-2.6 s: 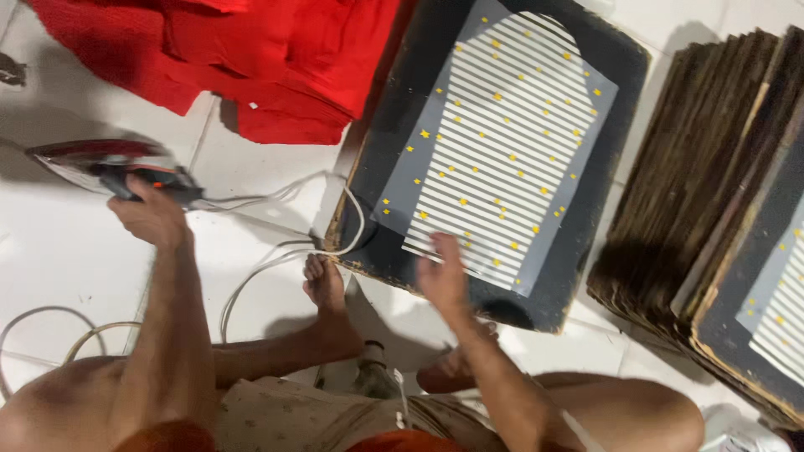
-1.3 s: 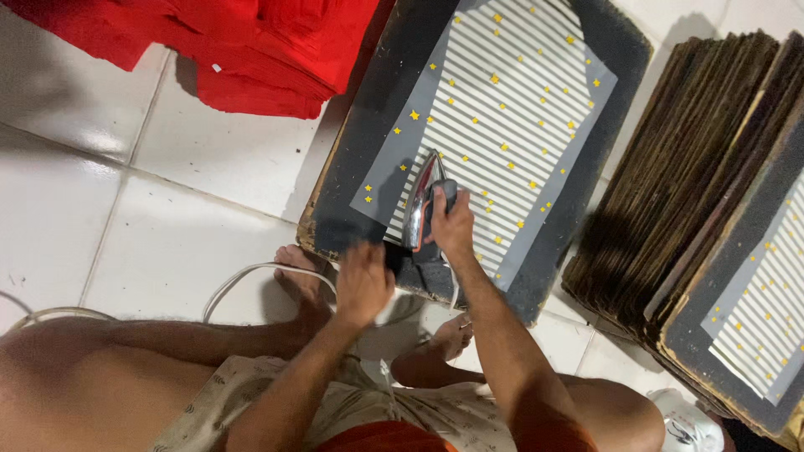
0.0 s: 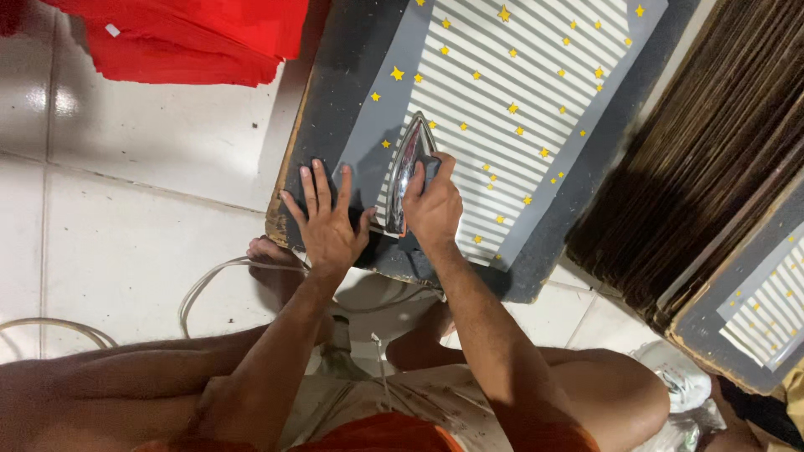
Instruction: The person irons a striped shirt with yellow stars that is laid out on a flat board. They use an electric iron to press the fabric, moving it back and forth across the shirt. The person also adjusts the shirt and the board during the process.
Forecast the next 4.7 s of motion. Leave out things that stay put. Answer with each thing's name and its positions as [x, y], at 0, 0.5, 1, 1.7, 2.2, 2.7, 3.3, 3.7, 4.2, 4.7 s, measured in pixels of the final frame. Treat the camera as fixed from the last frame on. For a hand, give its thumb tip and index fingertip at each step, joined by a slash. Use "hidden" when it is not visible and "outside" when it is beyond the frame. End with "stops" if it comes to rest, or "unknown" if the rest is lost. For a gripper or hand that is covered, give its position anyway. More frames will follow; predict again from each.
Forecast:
electric iron: [412, 178] [417, 179] [415, 179] [426, 145] [425, 131] [426, 127] [425, 124] [425, 125] [429, 123] [467, 143]
left hand: [369, 218]/[348, 171] [374, 215]/[379, 191] [377, 229]/[387, 207] [376, 230]/[388, 208] [378, 225]/[386, 205] [384, 212]/[398, 183] [386, 210]/[398, 183] stops
right hand: [422, 172]/[435, 161] [422, 174]/[437, 165] [423, 176]/[438, 166] [430, 134]/[443, 127] [430, 124]/[443, 117] [428, 120]/[443, 114] [430, 120]/[442, 114] [427, 122]/[441, 114] [429, 120]/[441, 114] [465, 145]/[478, 135]

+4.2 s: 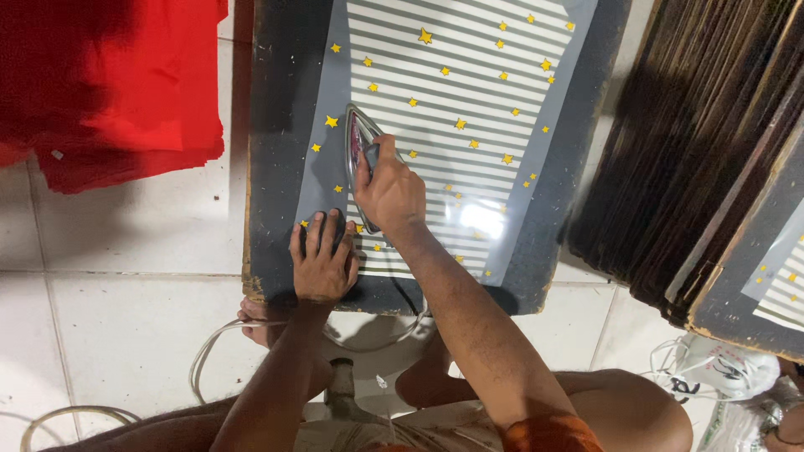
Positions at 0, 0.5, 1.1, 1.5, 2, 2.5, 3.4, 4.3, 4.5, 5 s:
electric iron: [366, 166] [410, 175] [421, 177] [420, 176] [433, 197] [432, 194] [423, 211] [453, 218] [514, 227] [520, 219]
left hand: [352, 253]/[354, 229] [353, 255]/[355, 230] [353, 253]/[355, 230] [353, 253]/[355, 229] [353, 254]/[354, 231] [352, 253]/[353, 230] [345, 253]/[349, 228] [387, 242]/[373, 205] [391, 241]/[376, 205] [406, 232]/[385, 196]
right hand: [362, 164]/[377, 154] [407, 178]/[421, 164] [424, 173]/[436, 163] [425, 171]/[436, 161] [440, 190]/[450, 183] [440, 190]/[450, 183] [430, 206]/[442, 199] [452, 222]/[466, 208] [514, 225]/[524, 219] [522, 222]/[532, 215]

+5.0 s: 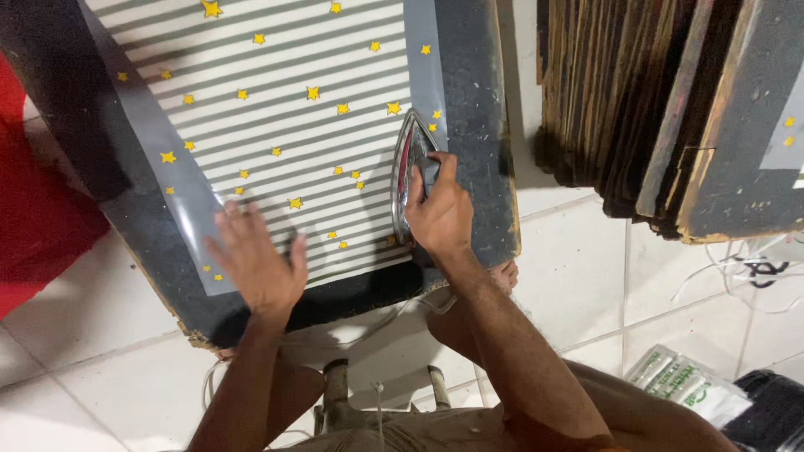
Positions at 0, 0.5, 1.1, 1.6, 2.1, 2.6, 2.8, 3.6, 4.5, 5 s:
electric iron: [416, 178] [407, 197] [400, 203] [349, 207] [345, 206] [275, 205] [280, 206] [233, 234] [246, 243] [236, 252]
left hand: [300, 240]/[258, 212] [297, 245]/[255, 212] [268, 284]/[231, 259] [266, 286]/[229, 259] [257, 291]/[222, 262] [251, 291]/[215, 262] [252, 292]/[213, 264] [252, 294]/[218, 265] [243, 296]/[217, 269] [202, 279]/[188, 257]
right hand: [418, 181]/[431, 167] [407, 199]/[423, 185] [409, 197]/[421, 188] [351, 211]/[359, 191] [344, 211]/[356, 189] [278, 204]/[289, 184] [283, 200]/[293, 185] [233, 228]/[245, 208] [245, 232]/[257, 215] [237, 242]/[249, 225]

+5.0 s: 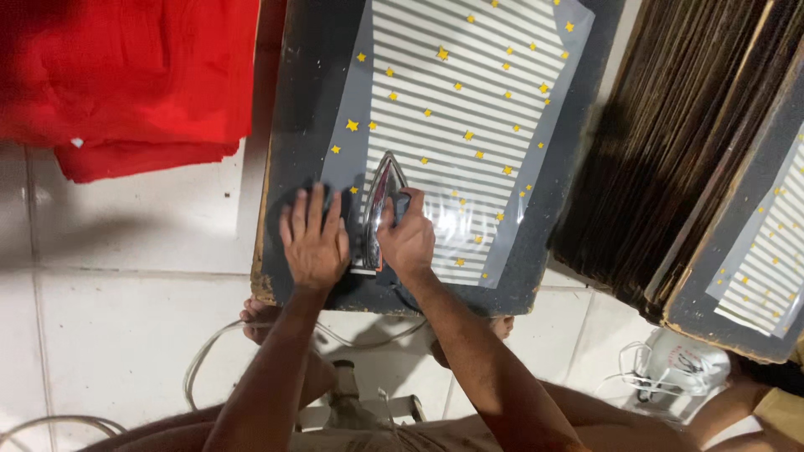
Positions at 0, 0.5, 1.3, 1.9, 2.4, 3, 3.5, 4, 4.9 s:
electric iron: [386, 215] [389, 113] [390, 101] [396, 86] [394, 43] [425, 61] [428, 20] [434, 16] outside
left hand: [338, 226]/[338, 202] [335, 222]/[338, 190] [354, 198]/[347, 164] [363, 195]/[349, 160] [364, 196]/[348, 161] [390, 88]/[370, 65] outside outside outside
right hand: [392, 207]/[402, 199] [387, 94]/[406, 92] [391, 86]/[403, 83] [394, 69]/[401, 65] [388, 14]/[400, 20] [549, 193]/[574, 189] [549, 187]/[578, 185] stops

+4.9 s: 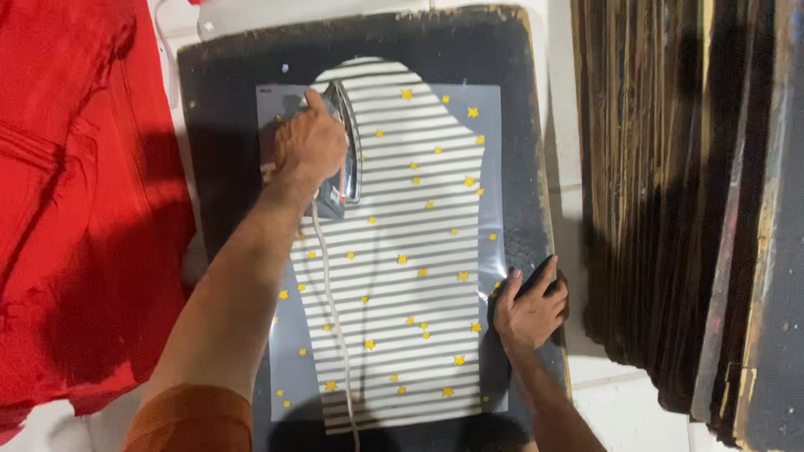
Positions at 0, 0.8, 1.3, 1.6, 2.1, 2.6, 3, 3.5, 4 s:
electric iron: [333, 148] [334, 150] [368, 148] [387, 136] [386, 136] [387, 136] [386, 136] [391, 135] [427, 172]
left hand: [338, 126]/[312, 106] [334, 125]/[308, 104] [385, 133]/[367, 115] [402, 111]/[387, 99] [401, 112]/[384, 99] [402, 112]/[384, 100] [401, 111]/[383, 99] [406, 113]/[386, 106] [442, 161]/[424, 144]

